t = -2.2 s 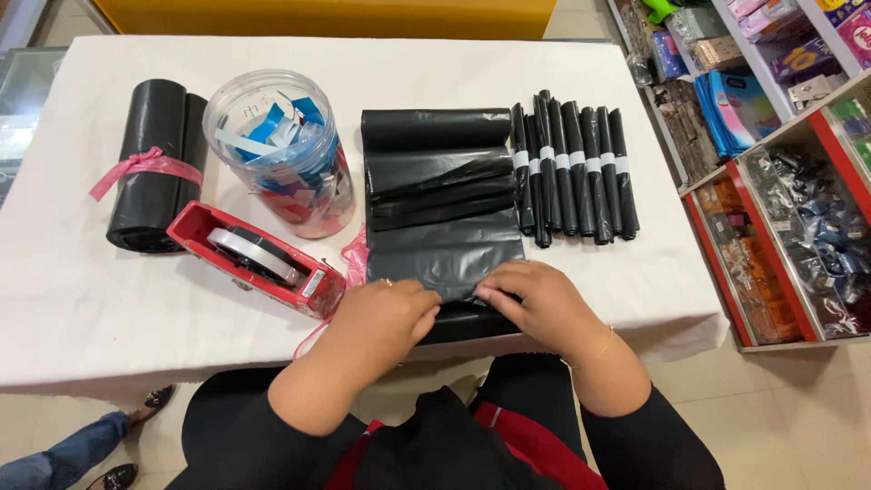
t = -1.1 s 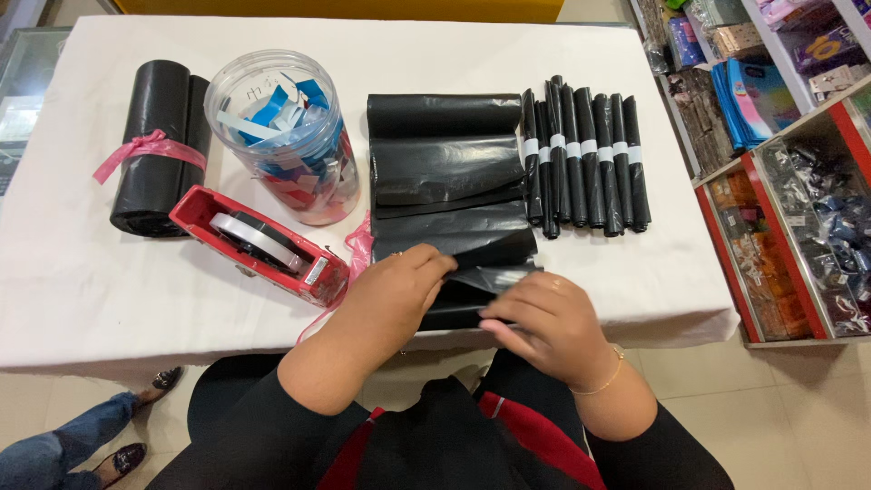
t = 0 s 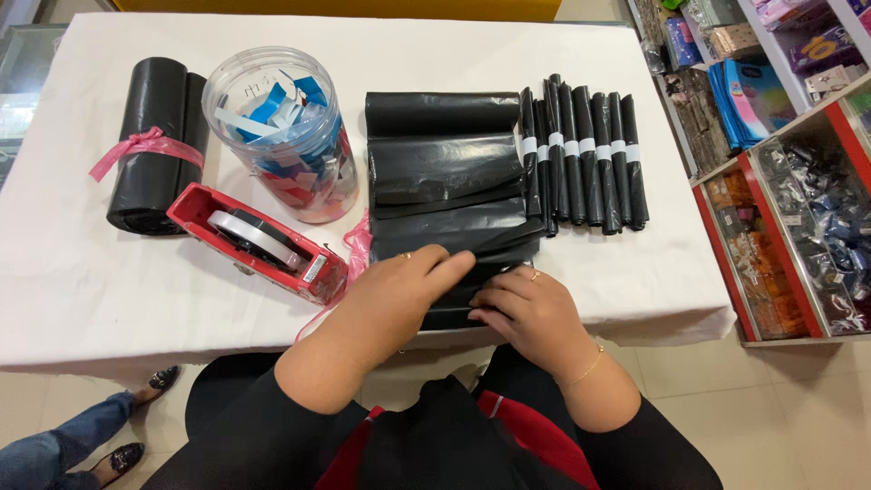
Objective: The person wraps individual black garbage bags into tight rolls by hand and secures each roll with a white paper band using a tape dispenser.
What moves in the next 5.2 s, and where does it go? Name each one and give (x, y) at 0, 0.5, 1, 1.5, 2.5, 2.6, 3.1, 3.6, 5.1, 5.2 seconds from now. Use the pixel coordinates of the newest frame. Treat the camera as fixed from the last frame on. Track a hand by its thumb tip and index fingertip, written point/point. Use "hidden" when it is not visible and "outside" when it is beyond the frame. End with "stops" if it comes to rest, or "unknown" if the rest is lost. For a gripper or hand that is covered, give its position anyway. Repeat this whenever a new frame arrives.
black garbage bag: (450, 229) (449, 231) (450, 228) (447, 221) (440, 209) (454, 239) (442, 224) (449, 231) stops
left hand: (434, 283)/(462, 260) (442, 291)/(439, 290) (426, 286)/(461, 269) (438, 285)/(444, 267) (433, 336)/(446, 333) (436, 358)/(460, 353) (421, 353)/(450, 319) (448, 369)/(465, 326) (420, 294)/(404, 248) (427, 320)/(404, 256)
right hand: (471, 303)/(477, 294) (487, 281)/(484, 277) (484, 298)/(483, 292) (501, 262)/(504, 259) (498, 163)/(486, 129) (499, 155)/(481, 125) (484, 126)/(488, 123) (510, 98)/(502, 94) (533, 225)/(533, 215) (526, 227)/(549, 190)

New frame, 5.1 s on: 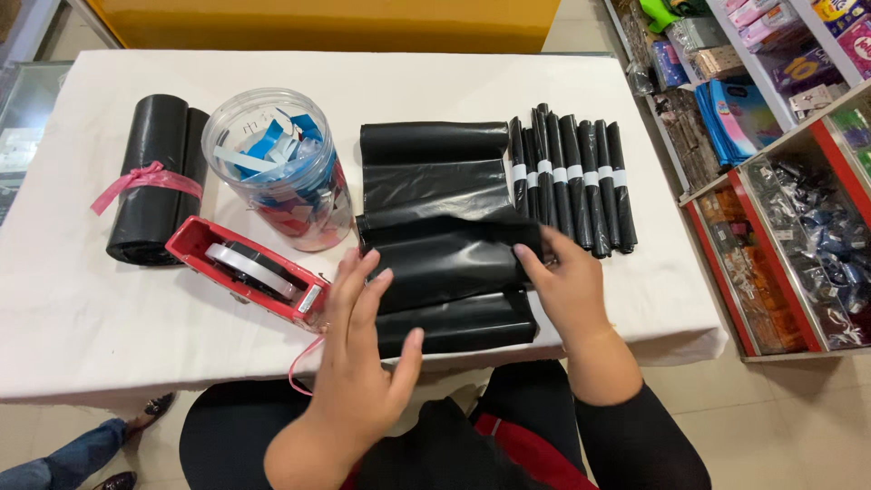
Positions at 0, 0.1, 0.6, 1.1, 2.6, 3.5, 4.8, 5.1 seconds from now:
black garbage bag: (449, 263) (443, 264) (449, 268) (446, 279) (453, 282) (443, 288) stops
left hand: (411, 326)/(395, 283) (419, 351)/(395, 289) (383, 335)/(354, 276) (368, 320)/(386, 283) (410, 280)/(400, 230) (402, 333)/(416, 303) (395, 345)/(417, 334) (412, 329)/(412, 329)
right hand: (523, 251)/(523, 241) (516, 254)/(537, 218) (547, 280)/(557, 267) (529, 294)/(533, 281) (510, 234)/(495, 220) (496, 315)/(479, 304) (486, 324)/(475, 315) (484, 327)/(486, 317)

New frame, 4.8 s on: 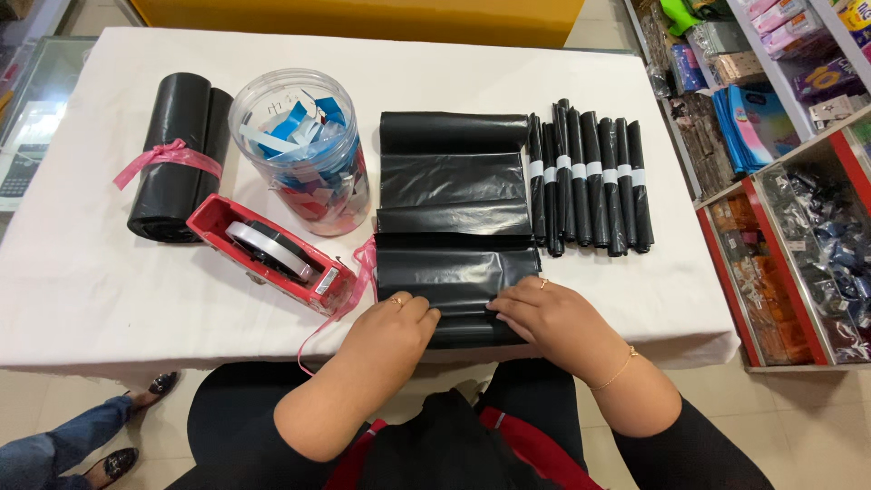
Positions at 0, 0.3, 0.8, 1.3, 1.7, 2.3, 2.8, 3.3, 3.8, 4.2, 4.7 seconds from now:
black garbage bag: (459, 276) (460, 279) (459, 277) (457, 271) (458, 275) (457, 273) (458, 273) (458, 271) (458, 265) (457, 265) (460, 259)
left hand: (407, 331)/(429, 322) (424, 316)/(424, 317) (411, 310)/(419, 309) (420, 318)/(420, 322) (415, 310)/(415, 322) (411, 307)/(410, 312) (405, 303)/(407, 309) (410, 300)/(410, 302) (415, 286)/(413, 294) (416, 287)/(414, 293) (410, 271)/(411, 278)
right hand: (500, 314)/(490, 305) (498, 318)/(500, 308) (509, 308)/(499, 302) (509, 312)/(499, 310) (510, 306)/(503, 301) (497, 301)/(500, 297) (512, 295)/(500, 290) (503, 295)/(501, 291) (504, 287)/(499, 280) (505, 277)/(497, 270) (502, 272)/(498, 266)

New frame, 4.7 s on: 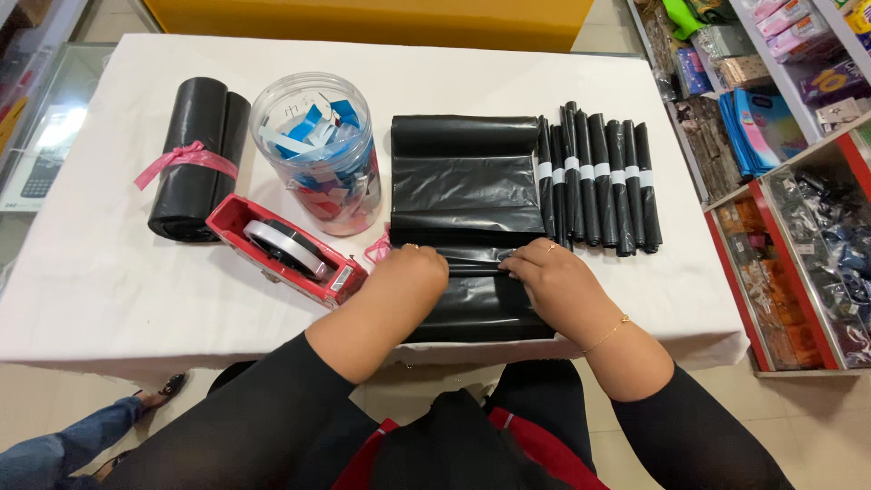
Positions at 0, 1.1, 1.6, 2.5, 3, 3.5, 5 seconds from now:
black garbage bag: (471, 259) (471, 265) (472, 255) (468, 240) (467, 238) (472, 234) (493, 264)
left hand: (421, 271)/(423, 278) (423, 282)/(425, 280) (432, 276)/(430, 273) (435, 258)/(433, 254) (442, 261)/(437, 245) (450, 256)/(446, 237) (494, 306)/(492, 306)
right hand: (512, 272)/(509, 266) (522, 274)/(509, 269) (510, 268)/(509, 262) (509, 247)/(505, 241) (513, 233)/(510, 233) (509, 237)/(503, 229) (514, 213)/(522, 170)

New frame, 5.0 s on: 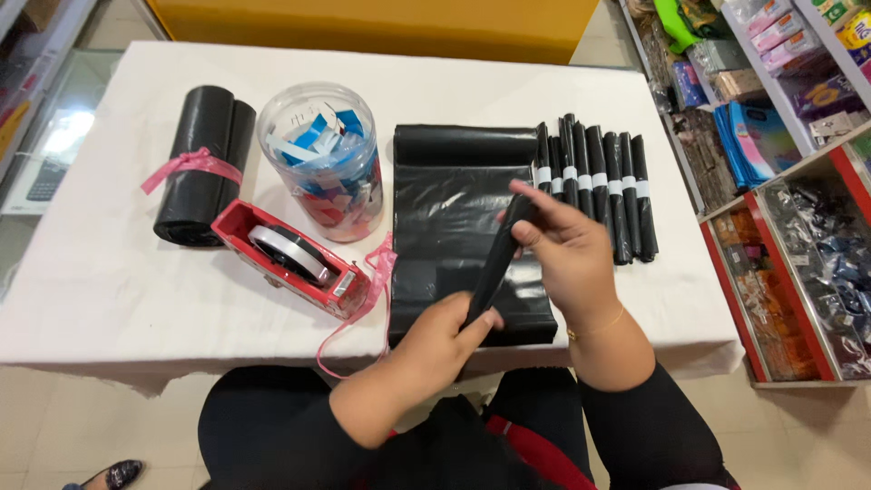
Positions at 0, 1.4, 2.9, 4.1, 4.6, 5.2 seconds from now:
black garbage bag: (494, 269) (371, 335) (364, 344) (363, 329) (410, 319) (437, 323)
white and blue paper strip: hidden hidden (282, 133) (336, 259) (424, 331) (444, 340)
left hand: (495, 311)/(492, 311) (390, 359)/(375, 400) (379, 372)/(367, 404) (385, 358)/(368, 383) (402, 325)/(419, 373) (423, 339)/(442, 381)
right hand: (515, 220)/(522, 178) (320, 145)/(329, 142) (310, 142)/(327, 124) (370, 284)/(331, 273) (466, 324)/(440, 318) (454, 338)/(469, 330)

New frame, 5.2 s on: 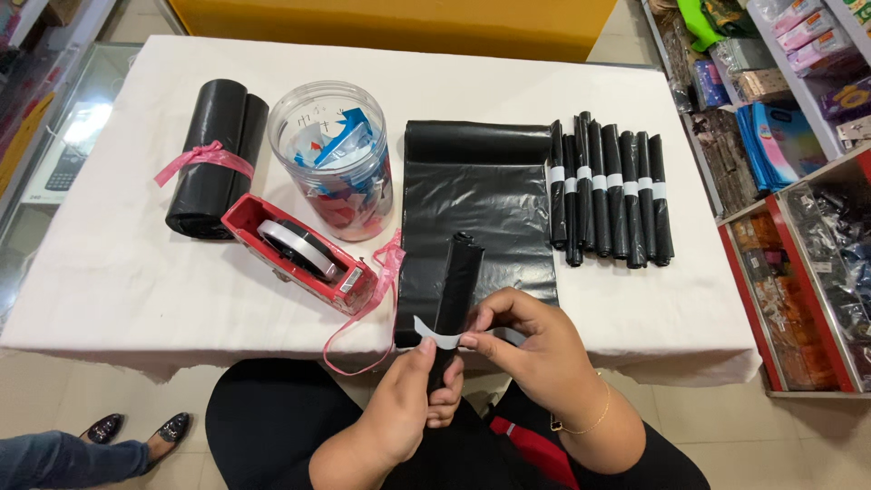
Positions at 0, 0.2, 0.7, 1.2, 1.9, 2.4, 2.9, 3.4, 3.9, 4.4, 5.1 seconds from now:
black garbage bag: (448, 323) (447, 323) (462, 367) (456, 367) (453, 346) (447, 356) (448, 333) (445, 340) (448, 333) (451, 339) (409, 333)
white and blue paper strip: (455, 340) (455, 342) (460, 385) (453, 384) (451, 357) (444, 367) (444, 345) (444, 354) (442, 346) (446, 349) (407, 349)
left hand: (433, 338)/(451, 381) (428, 331)/(448, 386) (448, 363)/(445, 422) (445, 362)/(441, 423) (438, 357)/(462, 339) (429, 355)/(454, 371) (451, 362)/(437, 334) (431, 357)/(428, 363) (455, 369)/(454, 341) (454, 368)/(435, 339) (409, 355)/(396, 343)
right hand: (464, 338)/(480, 330) (468, 341)/(484, 333) (464, 372)/(465, 312) (456, 376)/(457, 308) (462, 354)/(473, 309) (462, 360)/(460, 328) (454, 348)/(468, 352) (457, 351)/(466, 347) (456, 346)/(461, 341) (452, 348)/(458, 346) (415, 350)/(426, 321)

